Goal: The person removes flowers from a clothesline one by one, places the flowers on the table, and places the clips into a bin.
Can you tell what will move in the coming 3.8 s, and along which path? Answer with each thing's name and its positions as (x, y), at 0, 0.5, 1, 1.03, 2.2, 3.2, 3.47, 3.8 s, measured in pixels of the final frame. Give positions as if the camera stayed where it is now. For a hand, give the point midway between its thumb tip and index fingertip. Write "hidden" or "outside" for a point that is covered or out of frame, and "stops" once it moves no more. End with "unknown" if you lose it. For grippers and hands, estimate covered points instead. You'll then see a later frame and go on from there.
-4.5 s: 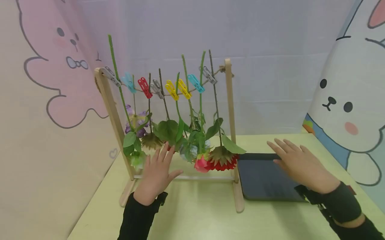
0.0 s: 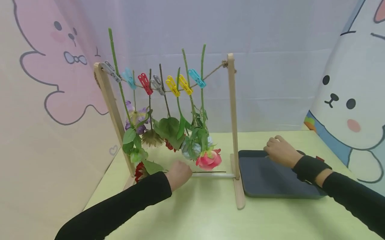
red flower with dark stem: (154, 169) (161, 175) (165, 177) (165, 177) (166, 176) (177, 182) stops
left hand: (182, 175) (186, 182) (190, 184) (190, 184) (192, 181) (210, 183) (216, 161) (210, 117)
right hand: (267, 153) (274, 167) (273, 172) (273, 172) (275, 170) (260, 95) (253, 51) (207, 42)

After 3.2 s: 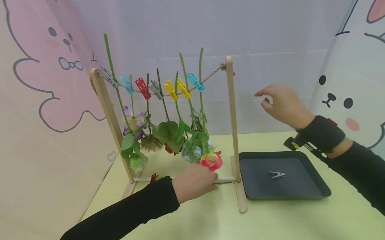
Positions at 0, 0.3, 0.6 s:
left hand: (211, 187) (217, 165) (210, 121)
right hand: (258, 97) (251, 53) (204, 46)

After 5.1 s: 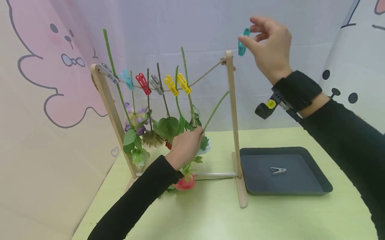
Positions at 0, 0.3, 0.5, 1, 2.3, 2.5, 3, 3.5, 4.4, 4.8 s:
pink rose with green stem: (196, 142) (186, 150) hidden (160, 175) (170, 169) (172, 171) (173, 171) (166, 171) stops
teal clothespin: (244, 42) (265, 90) (272, 115) (282, 153) (288, 180) stops
left hand: (202, 139) (195, 155) (190, 162) (185, 171) (185, 178) (186, 177) (186, 176) (183, 172) (166, 147) (175, 119)
right hand: (244, 29) (264, 80) (271, 108) (276, 147) (280, 172) (280, 174) (277, 174) (276, 170) (274, 99) (230, 43)

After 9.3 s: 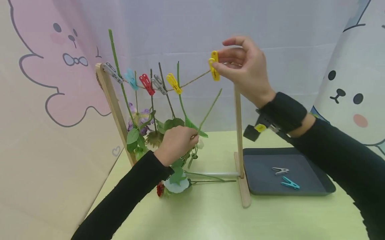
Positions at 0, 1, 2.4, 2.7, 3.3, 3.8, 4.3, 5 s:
light blue flower: (192, 142) (197, 141) (175, 169) stops
yellow clothespin: (215, 66) (291, 141) (302, 167) (301, 170) (299, 174) stops
left hand: (192, 139) (183, 155) (189, 181) (189, 181) (190, 178) (190, 178) (188, 174) (191, 155)
right hand: (218, 57) (286, 143) (295, 168) (296, 171) (293, 167) (283, 165) (268, 156) (247, 86)

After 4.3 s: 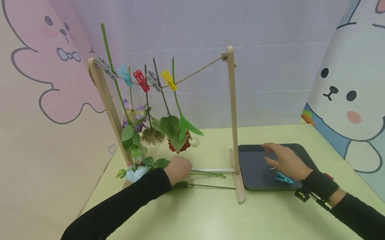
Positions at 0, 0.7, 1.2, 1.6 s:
left hand: (183, 171) (186, 152) (175, 113) (176, 108)
right hand: (263, 153) (242, 83) (185, 58) (169, 60)

